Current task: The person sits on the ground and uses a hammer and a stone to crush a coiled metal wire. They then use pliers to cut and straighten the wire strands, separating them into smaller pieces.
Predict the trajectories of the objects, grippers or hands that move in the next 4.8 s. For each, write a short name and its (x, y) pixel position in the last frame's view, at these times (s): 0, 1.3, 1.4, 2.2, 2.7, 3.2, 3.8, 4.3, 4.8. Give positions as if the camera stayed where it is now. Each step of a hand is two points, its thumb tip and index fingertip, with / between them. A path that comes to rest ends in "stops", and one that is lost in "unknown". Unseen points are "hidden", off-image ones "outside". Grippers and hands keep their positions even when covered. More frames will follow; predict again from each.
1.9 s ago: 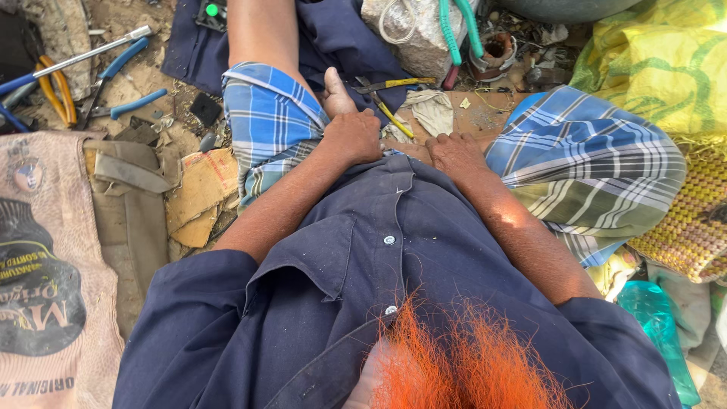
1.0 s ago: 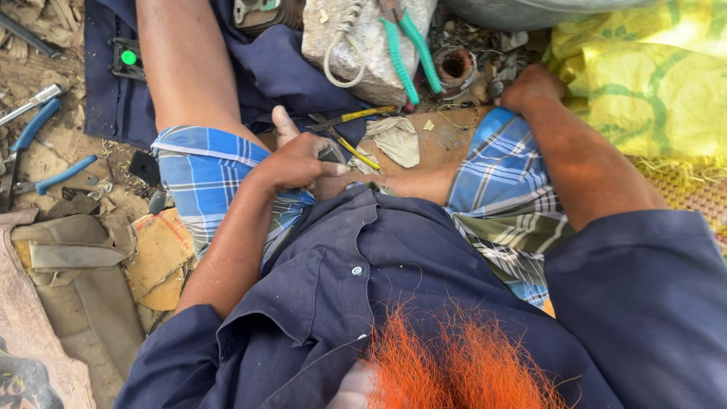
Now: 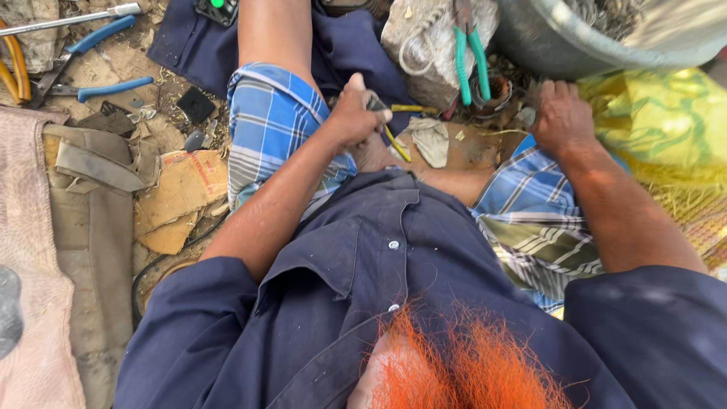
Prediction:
hammer: hidden (415, 139) (425, 161) (425, 161) (418, 165) (446, 169) (472, 181) stops
flat steel chisel: (374, 106) (354, 111) (354, 112) (361, 92) (354, 94) (351, 93) (390, 51) (417, 53) (429, 43)
green-handled pliers: (468, 48) (468, 48) (468, 48) (511, 130) (502, 142) stops
coiled metal wire with a loop: (421, 36) (421, 36) (421, 36) (421, 36) (421, 36) (421, 36) (421, 36) (421, 36) (439, 57)
left hand: (388, 113)/(380, 116) (366, 74)/(369, 85) (365, 74)/(368, 86) (349, 60)/(365, 52) (347, 68)/(359, 66) (349, 73)/(362, 66) (407, 63)/(401, 55) (429, 67)/(417, 60) (450, 35)/(449, 26)
right hand: (541, 110)/(545, 95) (436, 133)/(428, 118) (452, 98)/(471, 74) (475, 157)/(483, 147) (420, 161)/(433, 162) (448, 187)/(457, 183) (458, 193)/(461, 197) (454, 195)/(455, 199) (451, 198)/(452, 203)

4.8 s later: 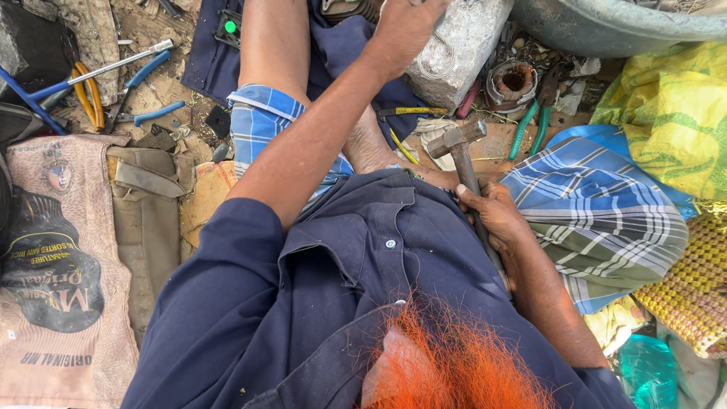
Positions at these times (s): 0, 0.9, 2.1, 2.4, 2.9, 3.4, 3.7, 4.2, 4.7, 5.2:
hammer: (466, 170) (494, 137) (479, 59) (700, 29) (719, 68) (683, 111) (486, 26) outside (485, 125) (469, 204)
flat steel chisel: (419, 18) outside (446, 19) (440, 1) (445, 6) (441, 13) outside outside outside (397, 123)
left hand: (448, 5)/outside (456, 5)/outside (442, 26)/outside (453, 23)/outside (454, 20)/outside (454, 24)/outside (454, 12)/outside (452, 7)/outside outside/(402, 0) (414, 114)/(414, 113)
right hand: (457, 189)/(460, 194) (490, 161)/(490, 162) (491, 68)/(507, 66) (624, 14)/(657, 7) (608, 30)/(639, 25) (615, 46)/(651, 38) (491, 74)/(514, 56) (502, 63)/(525, 57) (471, 137)/(482, 136) (444, 100)/(453, 63)

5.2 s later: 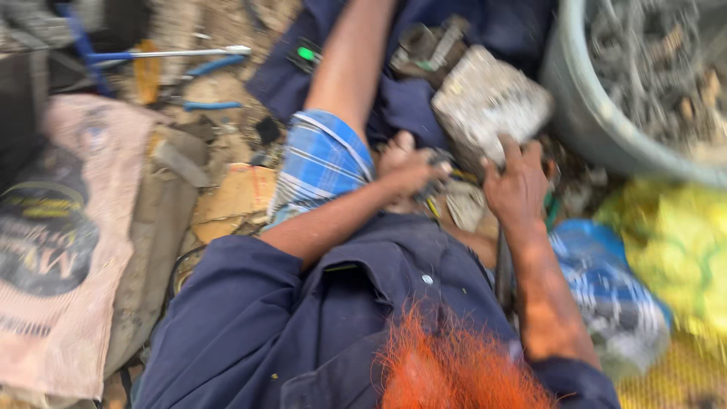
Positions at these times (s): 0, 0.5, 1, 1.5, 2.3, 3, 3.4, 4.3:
flat steel chisel: (435, 173) (421, 194) (415, 176) (413, 185) (410, 195) (407, 206) stops
coiled metal wire with a loop: (491, 114) (493, 126) (494, 137) (480, 140) (516, 154) (483, 161) (479, 162) (476, 170)
left hand: (449, 170)/(448, 169) (454, 176)/(440, 184) (452, 135)/(458, 133) (446, 157)/(445, 152) (406, 191)/(417, 165) (463, 169)/(463, 130) (465, 169)/(454, 151) (460, 157)/(461, 176)
right hand: (487, 166)/(505, 139) (518, 145)/(524, 151) (530, 145)/(521, 149) (517, 148)/(513, 139) (556, 162)/(533, 168) (531, 168)/(500, 178) (523, 170)/(491, 173) (527, 175)/(494, 166)

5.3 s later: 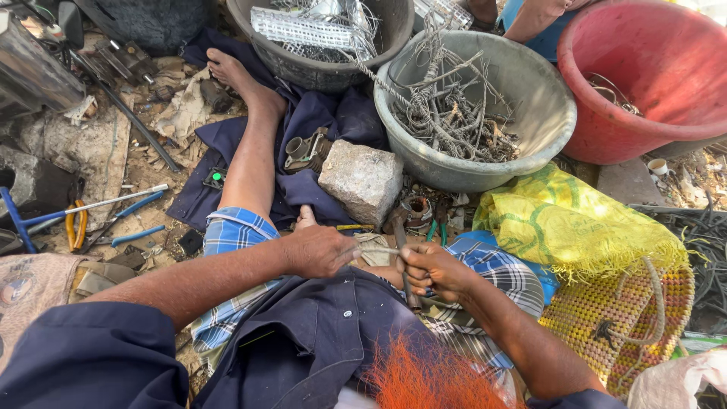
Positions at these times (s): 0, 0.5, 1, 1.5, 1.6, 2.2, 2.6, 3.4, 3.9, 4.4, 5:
coiled metal wire with a loop: (375, 247) (370, 236) (357, 211) (347, 222) (343, 224) (335, 238) (334, 249) (351, 273) (360, 269) (360, 239) (355, 245)
left hand: (352, 257)/(343, 258) (355, 241)/(350, 242) (309, 193)/(333, 212) (312, 180)/(342, 188) (315, 180)/(343, 189) (315, 195)/(329, 208) (324, 230)/(321, 227) (335, 273)/(322, 293) (344, 271)/(344, 265) (341, 252)/(336, 243) (342, 246)/(336, 245)
right hand: (405, 247)/(404, 265) (406, 240)/(389, 254) (401, 237)/(383, 242) (371, 253)/(359, 257) (368, 255)/(358, 261) (360, 265)/(356, 269) (361, 267)/(359, 272) (376, 270)/(373, 287) (376, 272)/(384, 278) (378, 246)/(386, 246) (374, 250)/(382, 251)

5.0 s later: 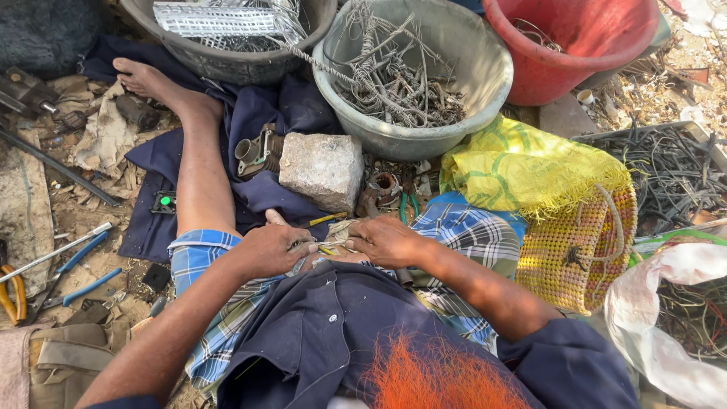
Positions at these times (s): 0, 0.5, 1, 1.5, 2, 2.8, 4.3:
left hand: (314, 248)/(308, 249) (313, 248)/(304, 238) (305, 247)/(298, 240) (307, 250)/(303, 242) (308, 249)/(305, 244) (301, 240)/(301, 241) (299, 249)/(296, 243)

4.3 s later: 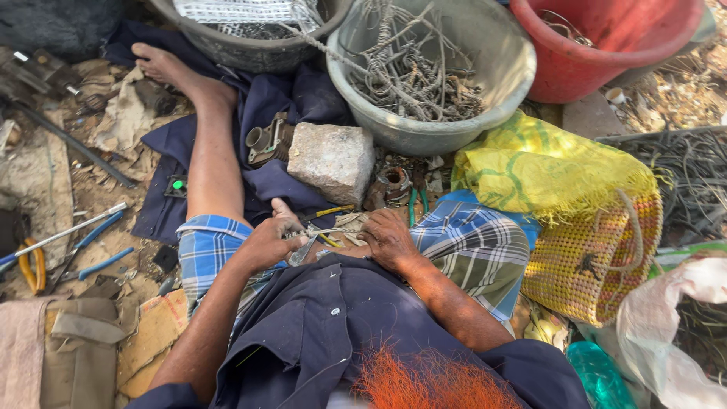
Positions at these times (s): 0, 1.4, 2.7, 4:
left hand: (305, 240)/(302, 234) (297, 223)/(305, 220) stops

